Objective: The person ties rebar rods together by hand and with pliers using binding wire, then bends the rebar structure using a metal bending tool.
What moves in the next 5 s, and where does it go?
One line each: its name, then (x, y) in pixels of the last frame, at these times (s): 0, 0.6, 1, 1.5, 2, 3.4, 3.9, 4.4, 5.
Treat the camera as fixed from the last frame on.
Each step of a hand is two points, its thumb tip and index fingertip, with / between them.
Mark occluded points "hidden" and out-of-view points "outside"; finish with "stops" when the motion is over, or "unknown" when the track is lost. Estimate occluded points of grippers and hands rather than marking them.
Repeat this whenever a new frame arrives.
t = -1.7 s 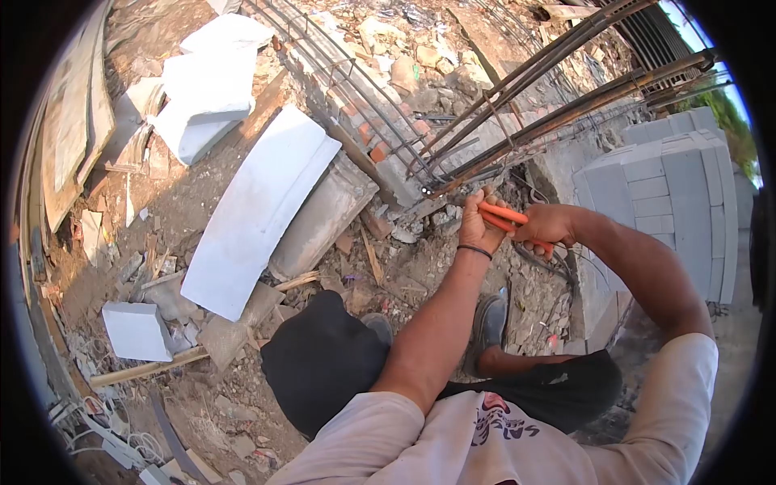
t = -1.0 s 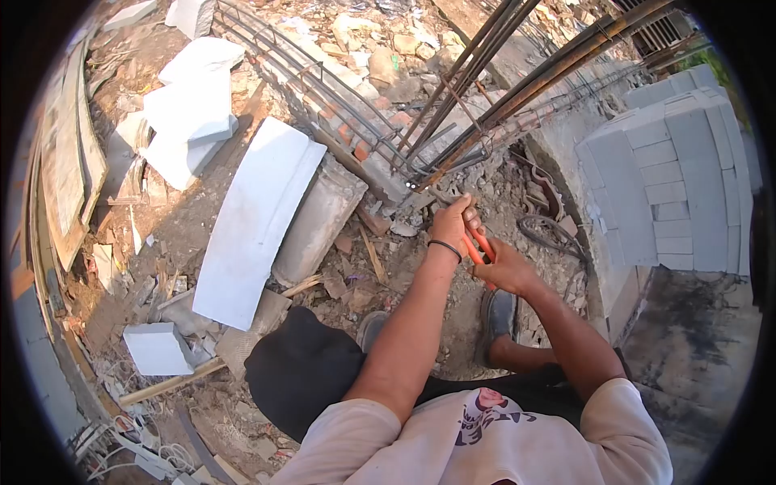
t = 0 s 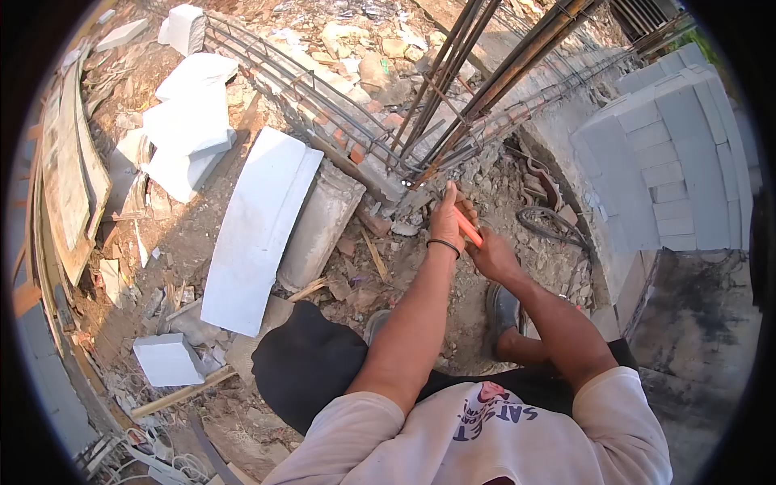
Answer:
orange-handled pliers: (462, 222) (506, 251) (490, 267) stops
left hand: (448, 181)/(463, 197) (497, 221)/(503, 225) (483, 235)/(483, 245) (455, 184)/(424, 184) (463, 154)/(438, 138) (455, 158)/(446, 145) (450, 158)/(440, 141) (450, 178)/(431, 149) (447, 181)/(421, 171)
right hand: (468, 246)/(480, 240) (518, 249)/(517, 257) (539, 211)/(537, 210) (534, 156)/(530, 156) (488, 152)/(470, 129) (536, 240)/(536, 244) (530, 281)/(534, 278) (530, 283)/(535, 282) (557, 280)/(559, 280)

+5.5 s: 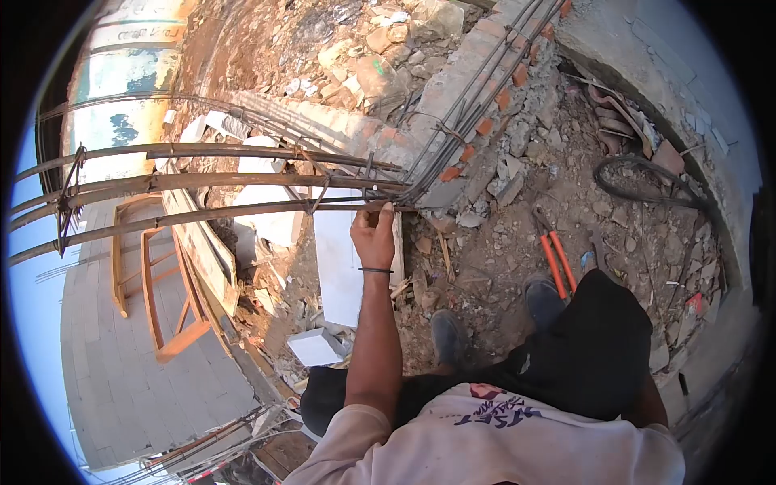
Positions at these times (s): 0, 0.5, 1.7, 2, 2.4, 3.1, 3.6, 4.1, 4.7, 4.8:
long metal rebar bending tool: hidden hidden (388, 80) (303, 182) (220, 252) (202, 261) (217, 228) (395, 90) (466, 155) (466, 150)
left hand: (389, 206)/(387, 205) (391, 207)/(361, 199) (390, 203)/(327, 191) (394, 200)/(329, 191) (389, 199)/(324, 195) (386, 192)/(326, 189) (390, 195)/(330, 191) (390, 194)/(330, 191) (396, 193)/(348, 190) (397, 192)/(348, 190)
right hand: (606, 296)/(612, 289) (601, 315)/(606, 309) outside/(373, 22) (261, 145)/(291, 163) (217, 253)/(249, 255) (205, 265)/(232, 278) (201, 245)/(237, 247) (397, 93)/(482, 115) (466, 167)/(478, 154) (468, 163)/(474, 146)

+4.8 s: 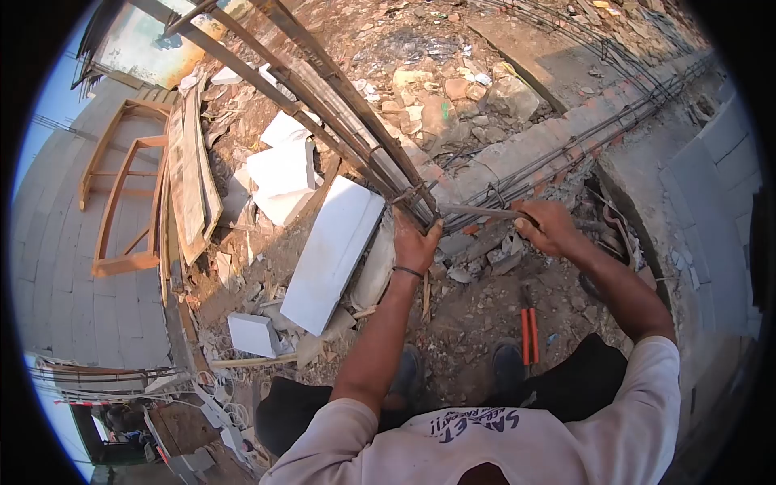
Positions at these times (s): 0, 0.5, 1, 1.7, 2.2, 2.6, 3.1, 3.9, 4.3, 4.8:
long metal rebar bending tool: (519, 216) (524, 197) (531, 177) (521, 177) (536, 179) (529, 179) (536, 231) (530, 237) (520, 243) (552, 253)
left hand: (441, 223)/(399, 201) (459, 206)/(480, 206) (454, 207)/(476, 207) (433, 228)/(450, 234) (429, 214)/(408, 205) (433, 213)/(414, 206) (442, 211)/(414, 189) (436, 211)/(414, 194) (441, 214)/(412, 191) (441, 213)/(416, 185)
right hand: (518, 226)/(524, 215) (506, 215)/(512, 193) (637, 132)/(611, 126) (608, 95)/(607, 112) (617, 111)/(608, 125) (616, 117)/(608, 129) (619, 204)/(608, 211) (632, 233)/(622, 234) (619, 238)/(607, 242) (592, 241)/(571, 244)

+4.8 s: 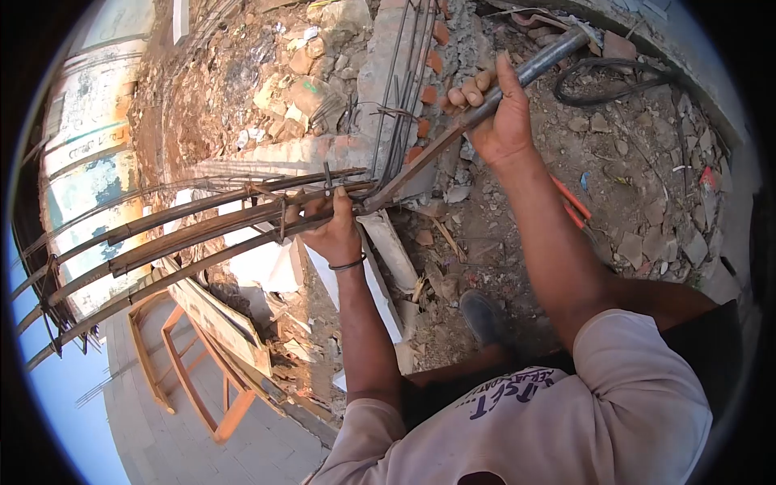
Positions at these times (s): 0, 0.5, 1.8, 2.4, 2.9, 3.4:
long metal rebar bending tool: (478, 115) (478, 132) (459, 84) (433, 100) (434, 117) (425, 157)
left hand: (343, 190)/(304, 190) (357, 189)/(331, 193) (355, 191)/(340, 185) (356, 192)/(340, 187) (353, 193)/(339, 188) (353, 202)/(344, 199)
right hand: (506, 58)/(488, 85) (503, 80)/(488, 105) (502, 15)/(489, 40) (451, 35)/(446, 61) (462, 49)/(454, 82) (475, 68)/(453, 125)

